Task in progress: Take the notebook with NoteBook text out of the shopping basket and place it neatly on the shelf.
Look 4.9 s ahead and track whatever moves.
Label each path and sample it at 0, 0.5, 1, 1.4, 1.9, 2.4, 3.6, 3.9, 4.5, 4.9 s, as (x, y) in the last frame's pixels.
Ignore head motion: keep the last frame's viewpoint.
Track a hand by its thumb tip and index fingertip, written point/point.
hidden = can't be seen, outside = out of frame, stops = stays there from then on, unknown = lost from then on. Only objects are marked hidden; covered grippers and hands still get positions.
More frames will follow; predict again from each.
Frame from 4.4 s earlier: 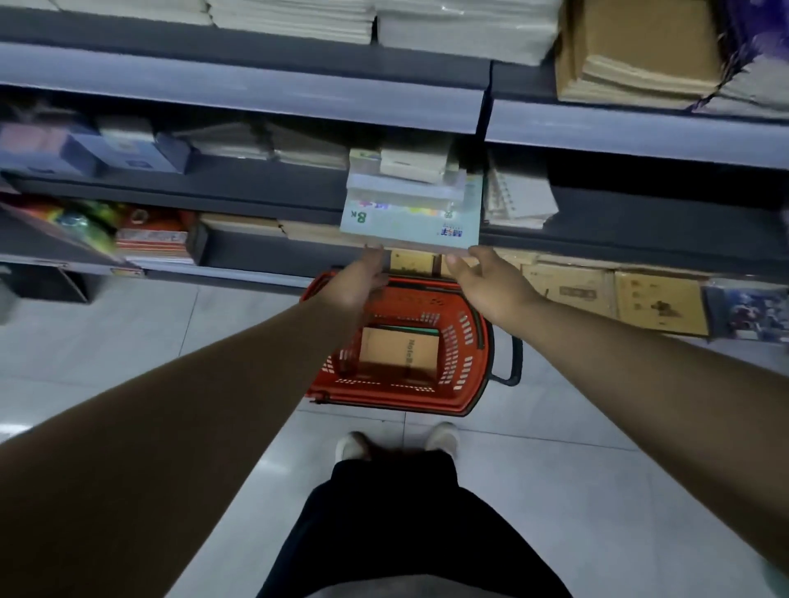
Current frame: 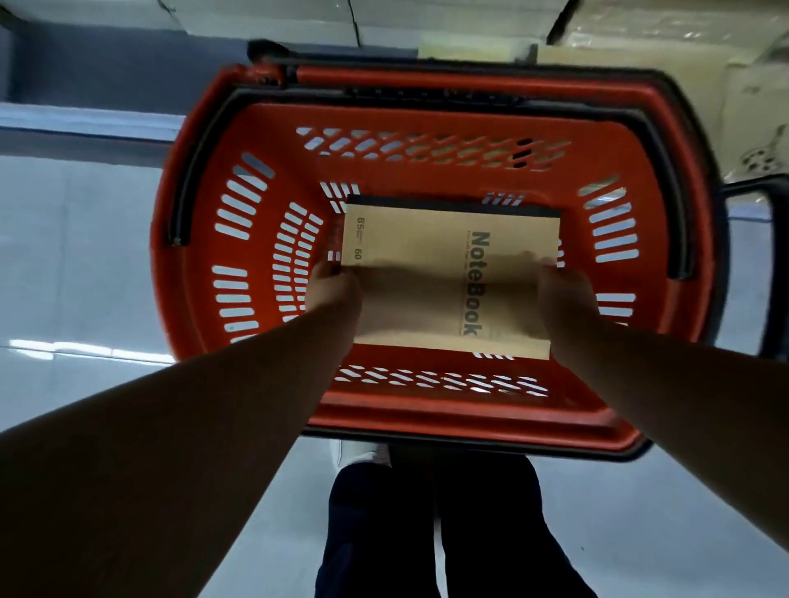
kraft notebook with black spine: (450, 279) (493, 256) hidden hidden hidden hidden hidden hidden hidden hidden

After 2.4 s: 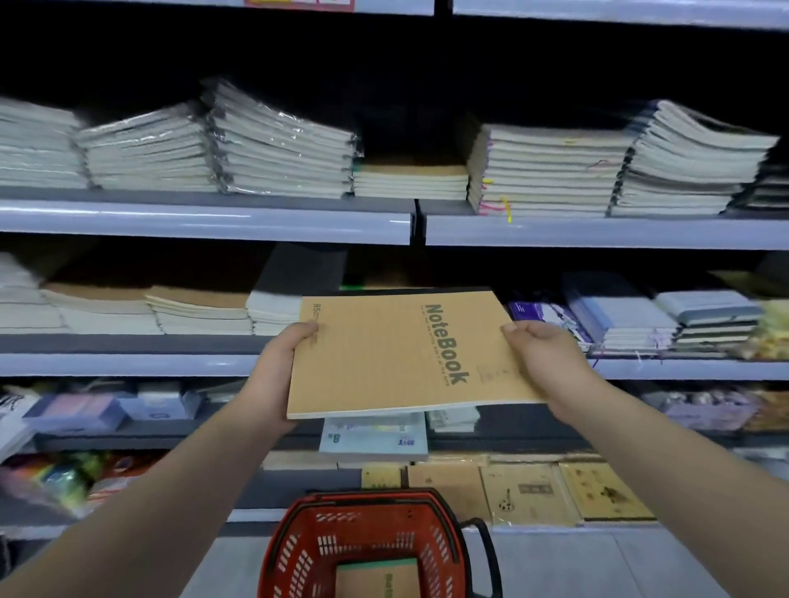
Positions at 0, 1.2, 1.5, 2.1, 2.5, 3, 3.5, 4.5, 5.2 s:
kraft notebook with black spine: (409, 351) (390, 169) (401, 185) (410, 151) (416, 176) (423, 177) (414, 168) (415, 153) (414, 150)
left hand: (315, 323)/(333, 332) (280, 186)/(289, 170) (300, 185)/(323, 169) (344, 166)/(358, 163) (374, 187)/(386, 185) (386, 186)/(361, 166) (364, 189)/(348, 171) (391, 177)/(372, 179) (370, 153)/(380, 178)
right hand: (505, 323)/(494, 333) (544, 123)/(508, 155) (469, 133)/(460, 135) (449, 139)/(456, 140) (440, 199)/(463, 183) (442, 201)/(472, 167) (458, 183)/(471, 174) (475, 183)/(461, 197) (468, 149)/(444, 179)

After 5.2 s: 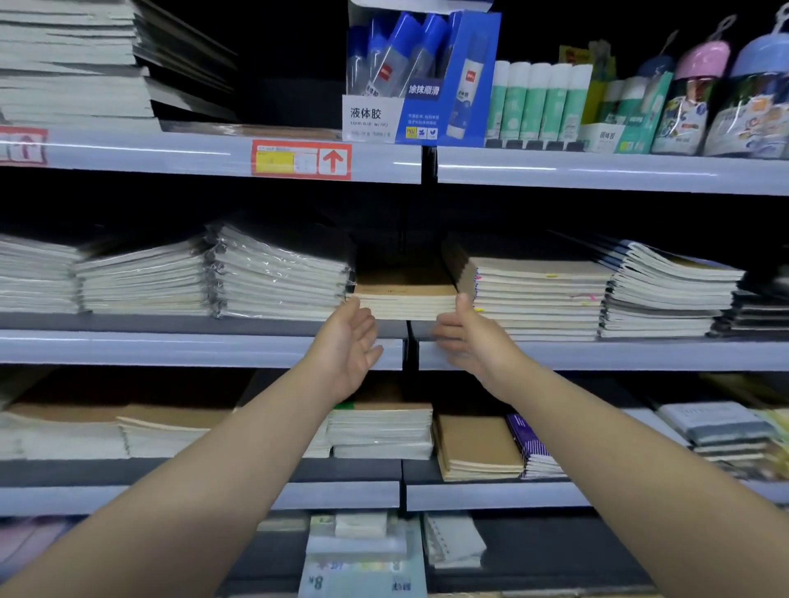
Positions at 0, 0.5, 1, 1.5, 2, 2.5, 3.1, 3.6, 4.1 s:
left hand: (361, 296)/(371, 312) (329, 351)/(367, 360) (298, 466)/(333, 481) (276, 595)/outside outside outside outside outside outside
right hand: (456, 294)/(434, 317) (453, 333)/(415, 364) (406, 441)/(384, 468) (376, 543)/(365, 574) outside outside outside outside outside

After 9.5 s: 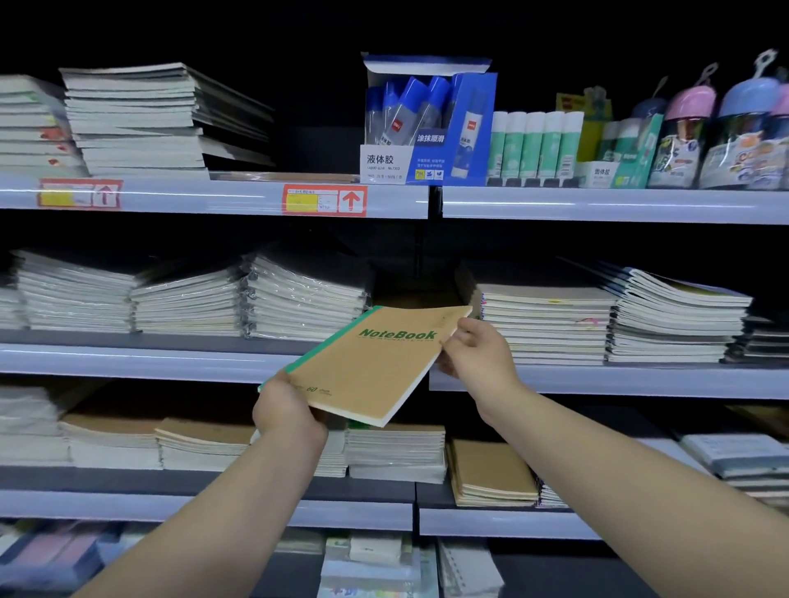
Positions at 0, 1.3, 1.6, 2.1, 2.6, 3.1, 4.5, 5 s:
kraft notebook with green spine: (372, 361) (421, 336) (419, 326) (418, 315) (419, 302) (417, 298) hidden hidden
left hand: (302, 375)/(302, 369) (383, 367)/(378, 347) (395, 358)/(397, 353) (399, 336)/(404, 338) (384, 307)/(390, 320) (367, 291)/(386, 321) (366, 480)/(398, 509) outside
right hand: (446, 337)/(457, 319) (458, 370)/(474, 337) (456, 359)/(480, 349) (457, 337)/(461, 345) (443, 324)/(437, 330) (432, 321)/(434, 335) (442, 470)/(423, 497) (414, 594)/outside

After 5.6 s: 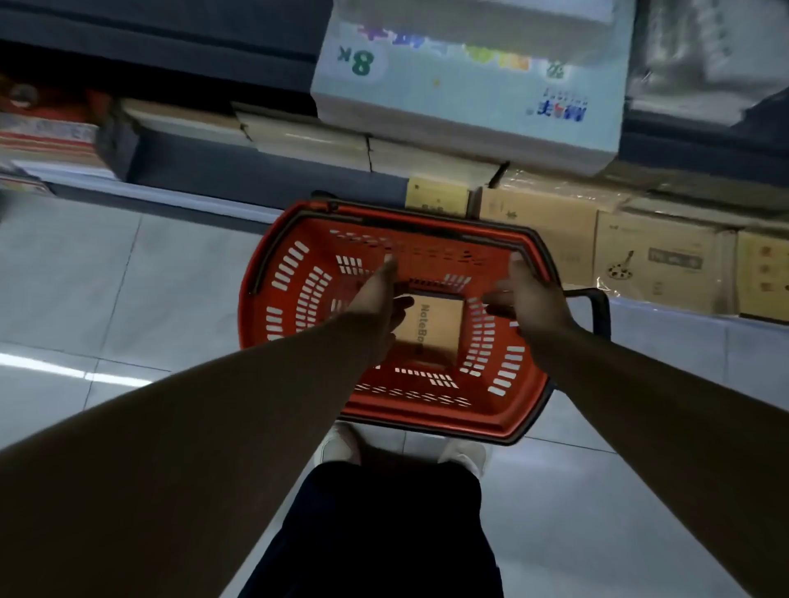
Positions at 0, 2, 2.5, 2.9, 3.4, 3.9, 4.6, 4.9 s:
kraft notebook with black spine: (425, 328) hidden (413, 325) (408, 315) (420, 308) (460, 281) hidden hidden

